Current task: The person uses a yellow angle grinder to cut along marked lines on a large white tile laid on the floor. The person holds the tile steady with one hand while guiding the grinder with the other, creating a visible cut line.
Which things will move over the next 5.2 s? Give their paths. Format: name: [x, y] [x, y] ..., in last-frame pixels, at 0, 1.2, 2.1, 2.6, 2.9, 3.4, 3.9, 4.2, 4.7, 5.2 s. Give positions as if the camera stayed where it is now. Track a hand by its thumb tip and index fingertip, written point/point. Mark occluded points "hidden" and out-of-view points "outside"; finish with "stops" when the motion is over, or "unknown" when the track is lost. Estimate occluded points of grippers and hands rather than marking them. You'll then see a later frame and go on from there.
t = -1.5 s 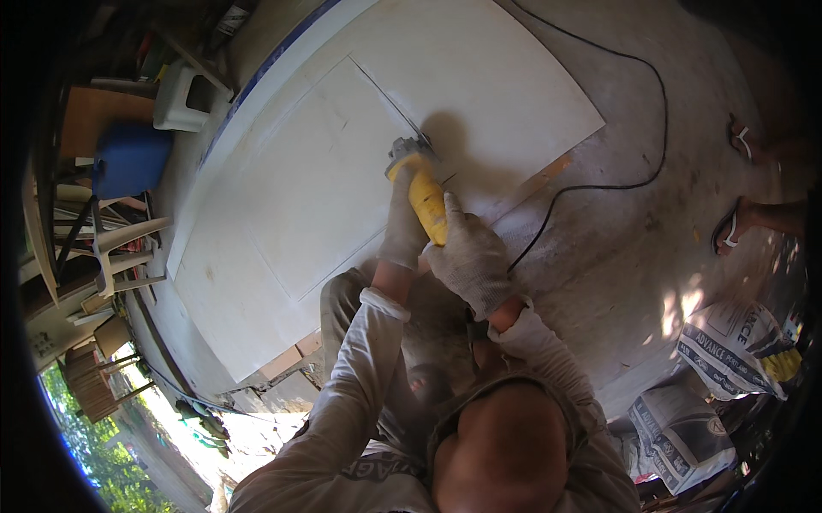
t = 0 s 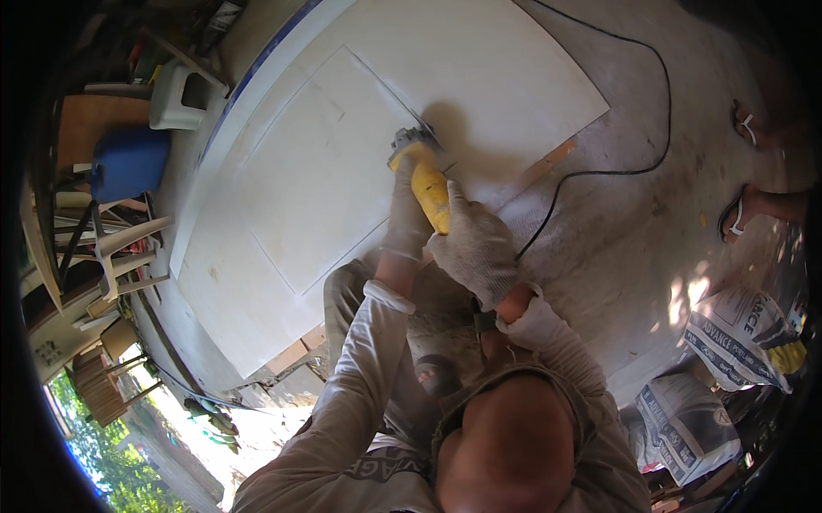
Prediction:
yellow angle grinder: [425, 180] [424, 182] [426, 179] [427, 181] [428, 182] [432, 188] [436, 189] [438, 191] stops
left hand: [402, 158]/[429, 160] [401, 158]/[430, 158] [401, 156]/[430, 153] [403, 156]/[432, 156] [403, 159]/[432, 158] [409, 165]/[439, 170] [413, 167]/[441, 171] [414, 169]/[441, 171] [416, 171]/[443, 173] [417, 175]/[444, 176]
right hand: [440, 238]/[459, 185] [441, 241]/[454, 189] [443, 240]/[459, 189] [444, 240]/[461, 189] [443, 241]/[460, 188] [443, 245]/[465, 193] [451, 248]/[469, 197] [452, 250]/[470, 198] [458, 253]/[473, 202] [458, 257]/[476, 206]

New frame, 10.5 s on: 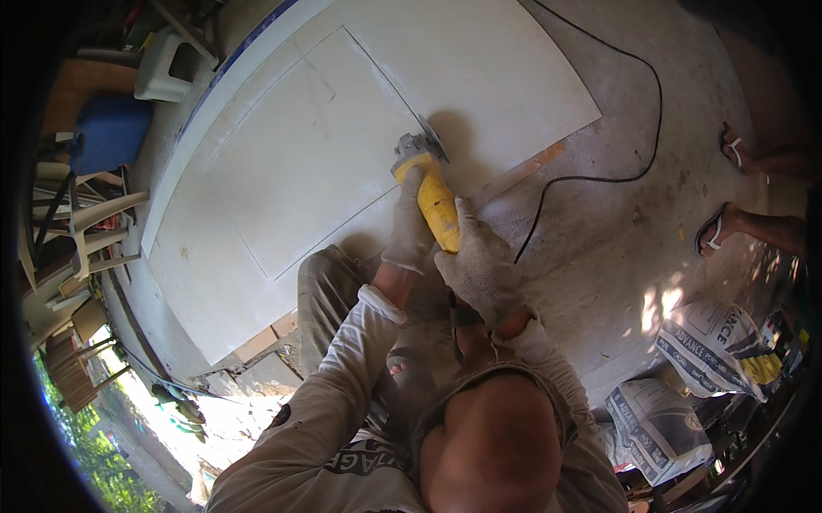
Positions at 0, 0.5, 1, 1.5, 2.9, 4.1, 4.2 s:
yellow angle grinder: [433, 190] [434, 194] [435, 195] [433, 190] [412, 191] [433, 203] [432, 203]

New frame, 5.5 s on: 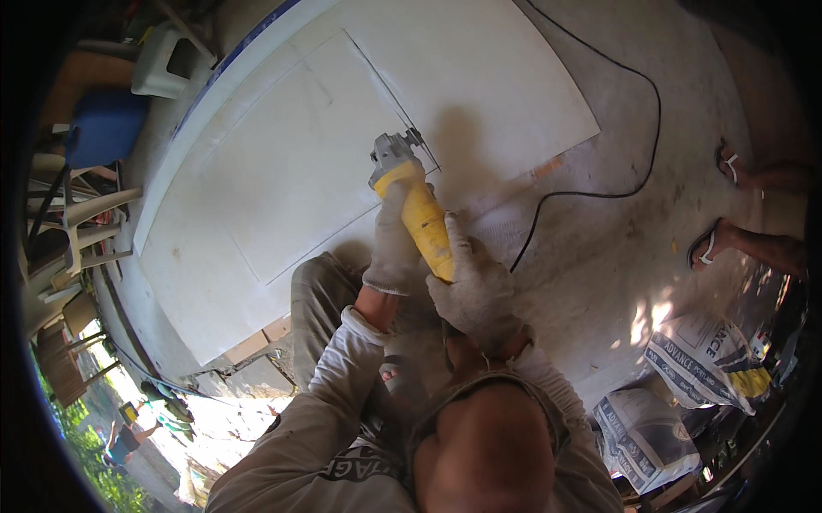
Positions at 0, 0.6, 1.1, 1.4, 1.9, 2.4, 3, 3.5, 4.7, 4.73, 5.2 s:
yellow angle grinder: [416, 204] [366, 195] [252, 333] [214, 397] [184, 399] [216, 340] [237, 301] [240, 297] [258, 312] stops
left hand: [389, 185]/[418, 181] [338, 181]/[370, 167] [228, 328]/[259, 297] [187, 390]/[212, 359] [164, 392]/[185, 369] [196, 326]/[212, 316] [218, 291]/[237, 282] [221, 287]/[238, 277] [247, 303]/[264, 296] stops
right hand: [435, 279]/[457, 215] [422, 277]/[421, 198] [320, 419]/[286, 336] [313, 499]/[296, 442] outside/[278, 506] [232, 218]/[228, 195] [241, 153]/[236, 143] [238, 157]/[223, 143] [277, 363]/[292, 314] [277, 363]/[292, 314] [277, 356]/[291, 313]

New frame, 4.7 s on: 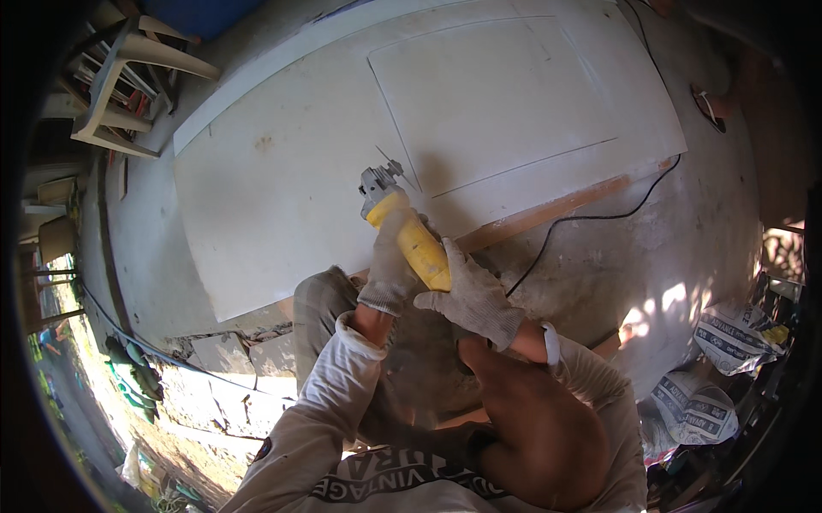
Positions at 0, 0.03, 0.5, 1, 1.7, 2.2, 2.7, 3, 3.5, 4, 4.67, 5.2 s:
yellow angle grinder: [407, 230] [407, 229] [420, 228] [426, 224] [431, 222] [437, 233] [432, 232] [410, 231] [415, 225] [400, 231] [407, 226] [406, 226]
left hand: [399, 213]/[416, 213] [398, 213]/[415, 214] [410, 213]/[426, 215] [416, 207]/[430, 208] [418, 208]/[435, 209] [421, 205]/[440, 209] [416, 201]/[432, 203] [393, 208]/[415, 213] [409, 204]/[425, 212] [392, 214]/[408, 218] [399, 207]/[415, 214] [398, 207]/[413, 214]
right hand: [420, 303]/[452, 241] [420, 303]/[451, 241] [431, 291]/[455, 238] [435, 285]/[457, 233] [445, 275]/[466, 226] [387, 487]/[352, 473] [379, 441]/[369, 423] [381, 334]/[384, 310] [415, 297]/[452, 238] [405, 302]/[436, 250] [400, 290]/[437, 242] [400, 287]/[435, 240]

